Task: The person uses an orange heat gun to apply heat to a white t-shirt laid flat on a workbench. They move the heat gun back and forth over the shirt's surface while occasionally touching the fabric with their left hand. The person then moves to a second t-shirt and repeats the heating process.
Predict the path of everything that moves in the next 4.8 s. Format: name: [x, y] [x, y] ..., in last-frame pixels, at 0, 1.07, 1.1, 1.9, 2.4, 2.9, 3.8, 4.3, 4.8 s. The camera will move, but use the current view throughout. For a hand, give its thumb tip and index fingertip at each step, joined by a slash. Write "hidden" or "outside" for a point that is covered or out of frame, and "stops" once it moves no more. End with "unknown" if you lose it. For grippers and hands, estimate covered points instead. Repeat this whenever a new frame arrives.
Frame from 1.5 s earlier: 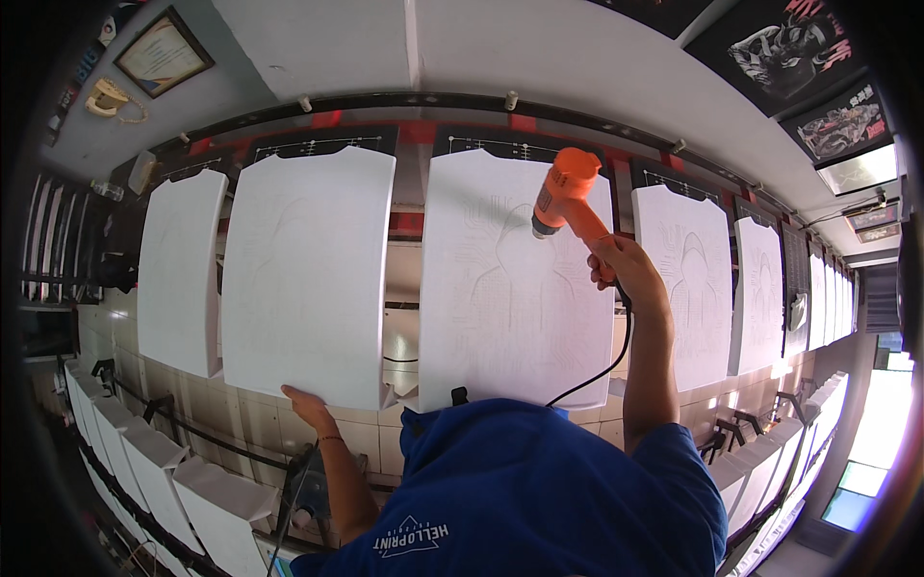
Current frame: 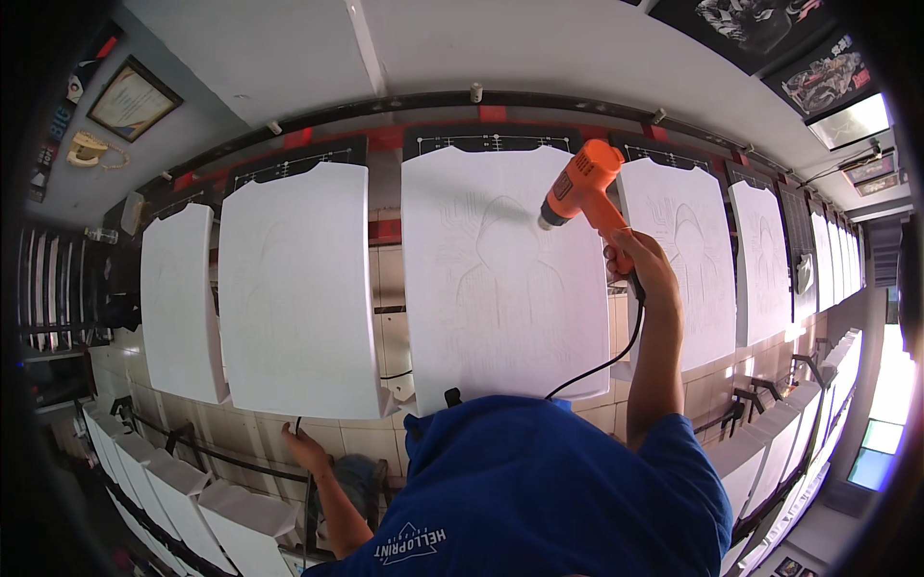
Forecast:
orange heat gun: [589, 195] [613, 247] [614, 249] [464, 238] [474, 261] [611, 255] [607, 271] [474, 298] [622, 297]
black power cord: [299, 427] [292, 459] [294, 459] [290, 461] [291, 463] [291, 455] stops
left hand: [296, 427]/[296, 425] [258, 476]/[274, 467] [260, 471]/[277, 463] [285, 403]/[301, 394] [286, 402]/[305, 397] [286, 402]/[303, 394] [285, 402]/[304, 397] [284, 400]/[302, 392] [285, 401]/[300, 390]
right hand: [614, 229]/[607, 241] [632, 296]/[626, 304] [629, 298]/[623, 306] [501, 280]/[502, 290] [507, 315]/[510, 322] [623, 304]/[616, 310] [619, 321]/[611, 326] [509, 352]/[504, 354] [625, 347]/[616, 353]

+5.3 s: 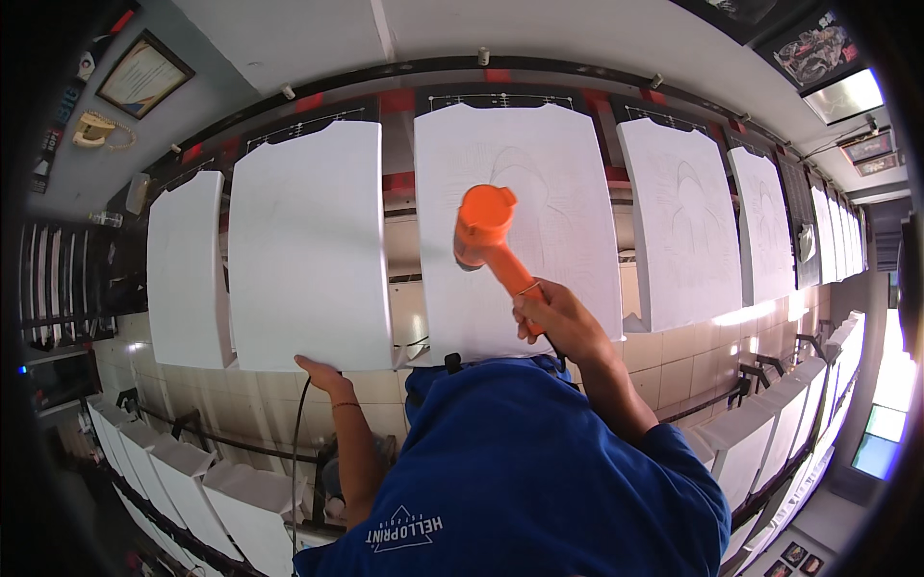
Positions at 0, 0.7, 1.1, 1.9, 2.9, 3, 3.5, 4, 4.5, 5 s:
orange heat gun: [488, 241] [636, 247] [482, 253] [617, 257] [604, 278] [599, 267] [587, 277] [555, 282] [516, 294] [483, 287]
right hand: [519, 300]/[515, 305] [637, 291]/[629, 291] [514, 311]/[510, 319] [639, 306]/[630, 315] [631, 329]/[626, 336] [626, 319]/[620, 326] [617, 332]/[613, 336] [594, 332]/[591, 338] [565, 337]/[562, 343] [523, 342]/[522, 342]

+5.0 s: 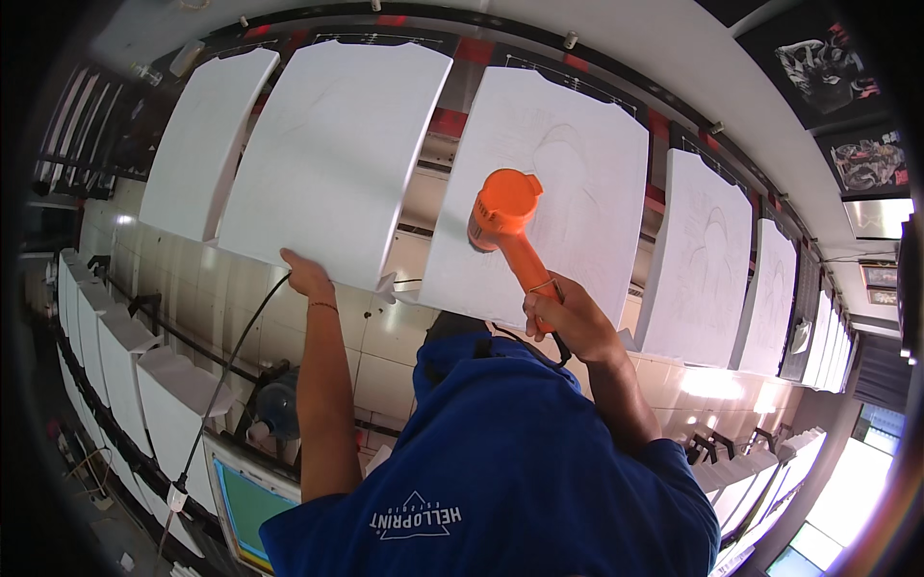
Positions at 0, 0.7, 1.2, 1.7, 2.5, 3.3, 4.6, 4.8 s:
orange heat gun: [508, 225] [516, 158] [569, 160] [576, 224] [745, 364] [780, 212] [746, 208] [742, 200]
black power cord: [256, 317] [260, 317] [259, 315] [263, 291] [446, 388] [498, 393] [472, 375] [477, 374]
left hand: [281, 250]/[310, 259] [283, 251]/[312, 262] [298, 260]/[281, 255] [277, 245]/[293, 252] [489, 328]/[501, 346] [515, 338]/[529, 344] [495, 311]/[490, 312] [497, 308]/[492, 311]
right hand: [530, 294]/[527, 298] [535, 214]/[529, 223] [560, 227]/[551, 229] [571, 297]/[564, 295] [728, 400]/[726, 383] [789, 232]/[772, 228] [760, 232]/[746, 229] [756, 223]/[741, 222]

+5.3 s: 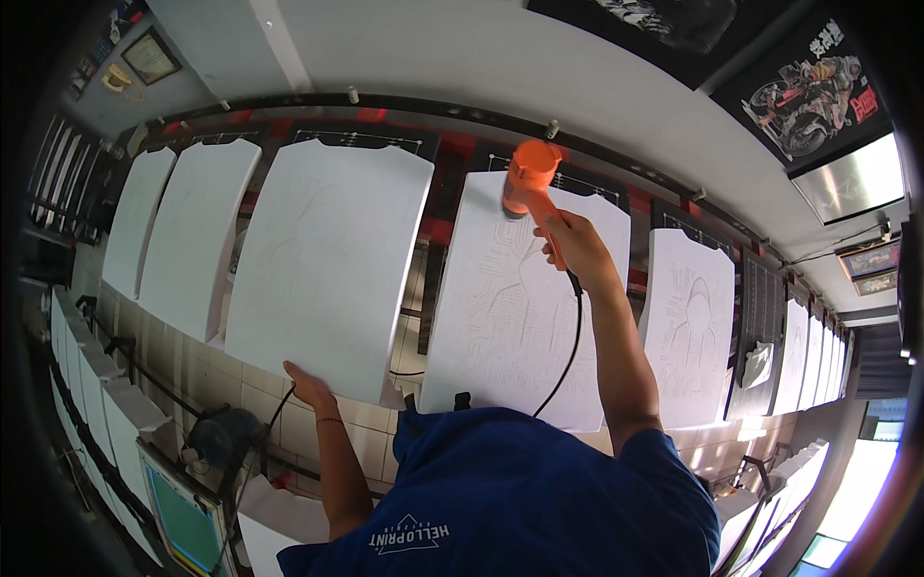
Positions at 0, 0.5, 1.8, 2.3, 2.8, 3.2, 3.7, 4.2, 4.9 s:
orange heat gun: [533, 189] [522, 227] [586, 217] [603, 240] [612, 217] [636, 227] [619, 249] [629, 264] [648, 282]
black power cord: [276, 414] [279, 414] [362, 364] [356, 347] [365, 342] stops
left hand: [285, 360]/[303, 363] [286, 359]/[302, 362] [422, 290]/[420, 270] [421, 281]/[421, 257] [416, 276]/[413, 267] stops
right hand: [546, 215]/[538, 226] [548, 260]/[535, 256] [603, 245]/[589, 245] [624, 267]/[611, 269] [625, 241]/[613, 243] [643, 255]/[630, 254] [645, 277]/[630, 278] [645, 295]/[632, 293] [662, 318]/[648, 308]

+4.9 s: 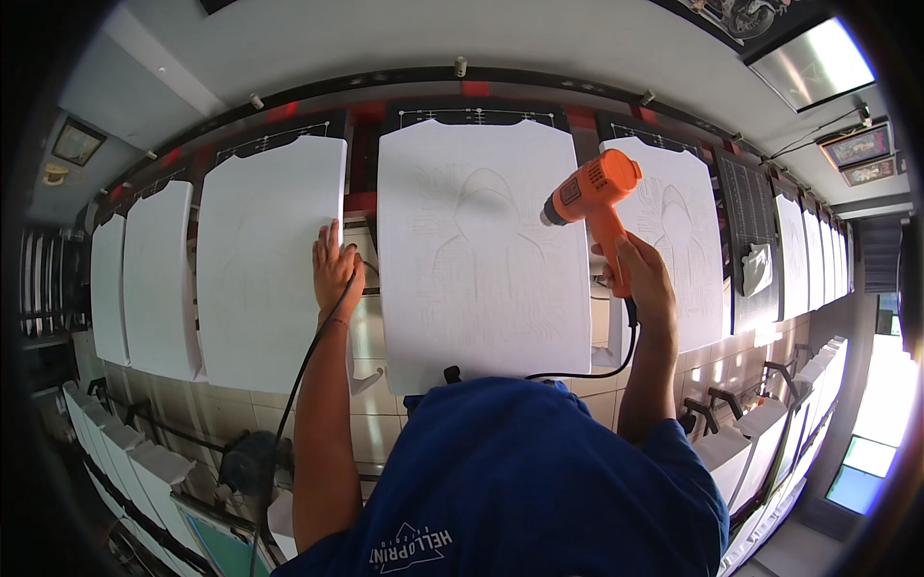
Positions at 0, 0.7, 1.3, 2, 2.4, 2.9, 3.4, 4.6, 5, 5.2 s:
orange heat gun: [595, 199] [589, 230] [453, 207] [461, 218] [579, 224] [453, 241] [600, 249] [534, 263] [474, 278] [574, 277]
black power cord: [321, 332] [320, 331] [319, 342] [316, 342] [325, 363] [334, 407] [343, 413] [285, 436] [257, 418] [254, 421]
left hand: [354, 254]/[351, 252] [355, 255]/[352, 250] [357, 255]/[353, 236] [358, 254]/[355, 236] [361, 284]/[357, 263] [359, 344]/[337, 317] [358, 353]/[338, 329] [282, 389]/[290, 393] [258, 370]/[279, 371] [256, 373]/[279, 372]
right hand: [620, 237]/[604, 229] [610, 269]/[595, 262] [485, 234]/[474, 236] [486, 260]/[476, 256] [592, 260]/[581, 257] [485, 278]/[474, 270] [609, 284]/[599, 277] [557, 306]/[542, 295] [511, 316]/[495, 305] [598, 317]/[583, 305]

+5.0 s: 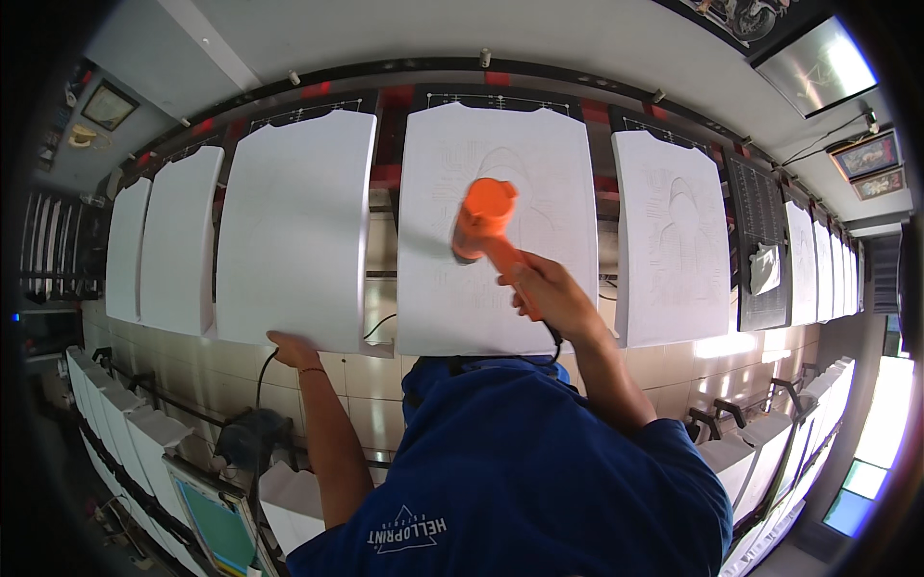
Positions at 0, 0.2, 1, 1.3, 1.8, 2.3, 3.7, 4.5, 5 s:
orange heat gun: [487, 231] [580, 239] [446, 228] [436, 256] [463, 240] [479, 251] [544, 262] [576, 285] [598, 277]
right hand: [520, 266]/[505, 260] [603, 276]/[589, 269] [483, 256]/[469, 254] [474, 286]/[462, 278] [494, 281]/[485, 278] [513, 292]/[501, 284] [580, 296]/[566, 292] [609, 319]/[596, 312] [618, 322]/[605, 309]

